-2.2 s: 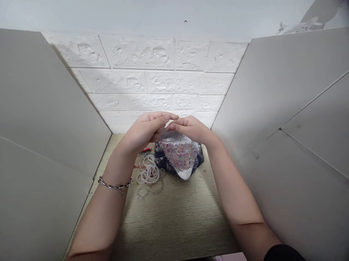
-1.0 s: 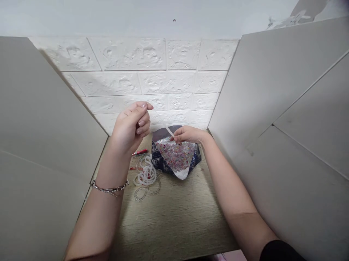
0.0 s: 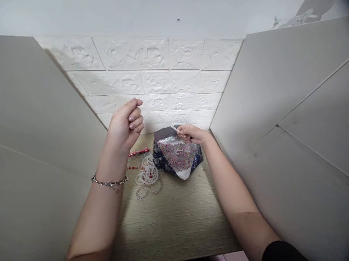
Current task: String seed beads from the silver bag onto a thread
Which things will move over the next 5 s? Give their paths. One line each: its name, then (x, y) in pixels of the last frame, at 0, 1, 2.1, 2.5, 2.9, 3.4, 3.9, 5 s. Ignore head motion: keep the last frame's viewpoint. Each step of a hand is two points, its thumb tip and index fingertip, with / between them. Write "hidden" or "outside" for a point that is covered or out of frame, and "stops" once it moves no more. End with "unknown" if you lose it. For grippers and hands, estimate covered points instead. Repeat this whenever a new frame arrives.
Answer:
thread strung with white seed beads: (175, 128) (171, 130) (167, 134) (176, 128) (174, 130) (182, 126) (180, 124) (172, 126)
left hand: (138, 100)/(140, 104) (144, 104)/(145, 107) (170, 121)/(176, 116) (148, 111)/(154, 106) (147, 109)/(152, 104) (140, 106)/(146, 101) (131, 105)/(139, 99) (148, 109)/(154, 105)
right hand: (179, 135)/(179, 134) (176, 138)/(174, 137) (172, 135)/(168, 140) (176, 128)/(178, 138) (176, 134)/(176, 140) (190, 126)/(191, 136) (183, 125)/(184, 131) (177, 127)/(184, 132)

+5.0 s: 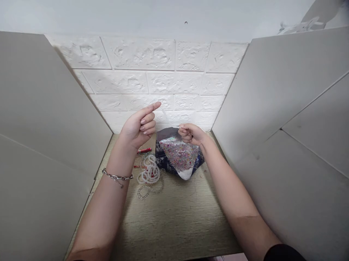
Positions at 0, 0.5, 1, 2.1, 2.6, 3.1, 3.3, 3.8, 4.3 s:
thread strung with white seed beads: (176, 126) (171, 128) (165, 118) (176, 131) (172, 143) (170, 138) (171, 140) (173, 134) (176, 151)
left hand: (154, 108)/(159, 104) (155, 109)/(161, 106) (155, 110)/(162, 106) (170, 117)/(179, 116) (174, 122)/(180, 124) (168, 115)/(173, 116) (157, 107)/(164, 108) (159, 117)/(160, 124) (164, 119)/(165, 126)
right hand: (180, 128)/(187, 133) (174, 134)/(171, 136) (175, 129)/(171, 131) (177, 144)/(179, 146) (176, 146)/(169, 132) (173, 139)/(172, 141) (176, 143)/(172, 144) (173, 137)/(172, 141) (167, 147)/(161, 143)

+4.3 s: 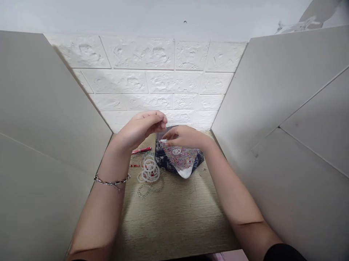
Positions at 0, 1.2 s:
left hand: (163, 118)/(165, 124) (176, 133)/(174, 139)
right hand: (166, 146)/(161, 142) (174, 134)/(173, 134)

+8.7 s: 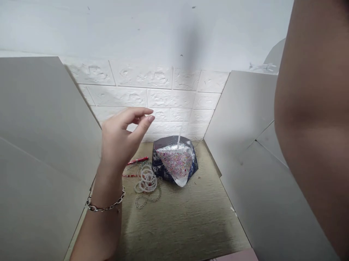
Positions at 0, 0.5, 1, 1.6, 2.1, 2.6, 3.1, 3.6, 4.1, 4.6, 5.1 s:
thread strung with white seed beads: hidden hidden (186, 152) (178, 162) (179, 163) (180, 147) (189, 130) (188, 144) (177, 149) (177, 146) (168, 143)
left hand: (151, 118)/(154, 115) (139, 110)/(150, 113) (156, 115)/(155, 106) (175, 126)/(175, 141) (81, 97)/(111, 111) unknown

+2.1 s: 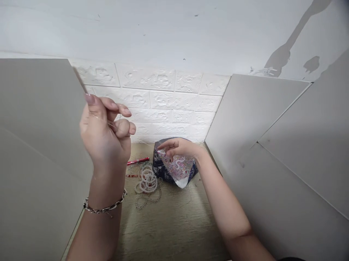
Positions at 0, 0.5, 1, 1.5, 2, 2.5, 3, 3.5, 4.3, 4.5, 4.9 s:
thread strung with white seed beads: (180, 162) (181, 148) (190, 130) (189, 145) (178, 150) (178, 147) (169, 144) (168, 130) (163, 139) (163, 139) (162, 148)
right hand: (165, 156)/(156, 149) (177, 139)/(179, 146) (203, 87)/(190, 110) (178, 106)/(179, 120) (171, 122)/(170, 130) (180, 160)/(166, 146) (176, 156)/(177, 157) (187, 139)/(188, 141) (202, 138)/(200, 140) (200, 141)/(199, 143) (190, 137)/(189, 139)

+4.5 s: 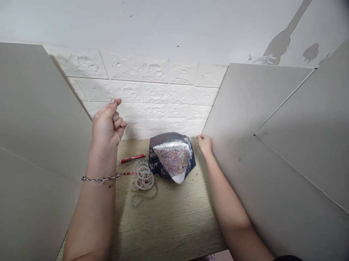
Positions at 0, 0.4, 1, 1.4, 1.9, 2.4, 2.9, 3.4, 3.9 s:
thread strung with white seed beads: (158, 135) (157, 145) (157, 152) (161, 157) (162, 158) (162, 156) (162, 157) (164, 157) (164, 152)
left hand: (117, 100)/(120, 103) (135, 102)/(139, 104) (153, 109)/(157, 112) (153, 111)/(157, 112) (158, 115)/(161, 117) (160, 119)/(162, 122) (150, 113)/(155, 115) (130, 99)/(138, 109) (158, 118)/(148, 133)
right hand: (197, 136)/(196, 138) (186, 132)/(185, 135) (184, 145)/(177, 145) (172, 166)/(174, 164) (172, 155)/(177, 158) (181, 129)/(182, 132) (179, 141)/(176, 136) (158, 143)/(157, 148) (162, 129)/(158, 132)

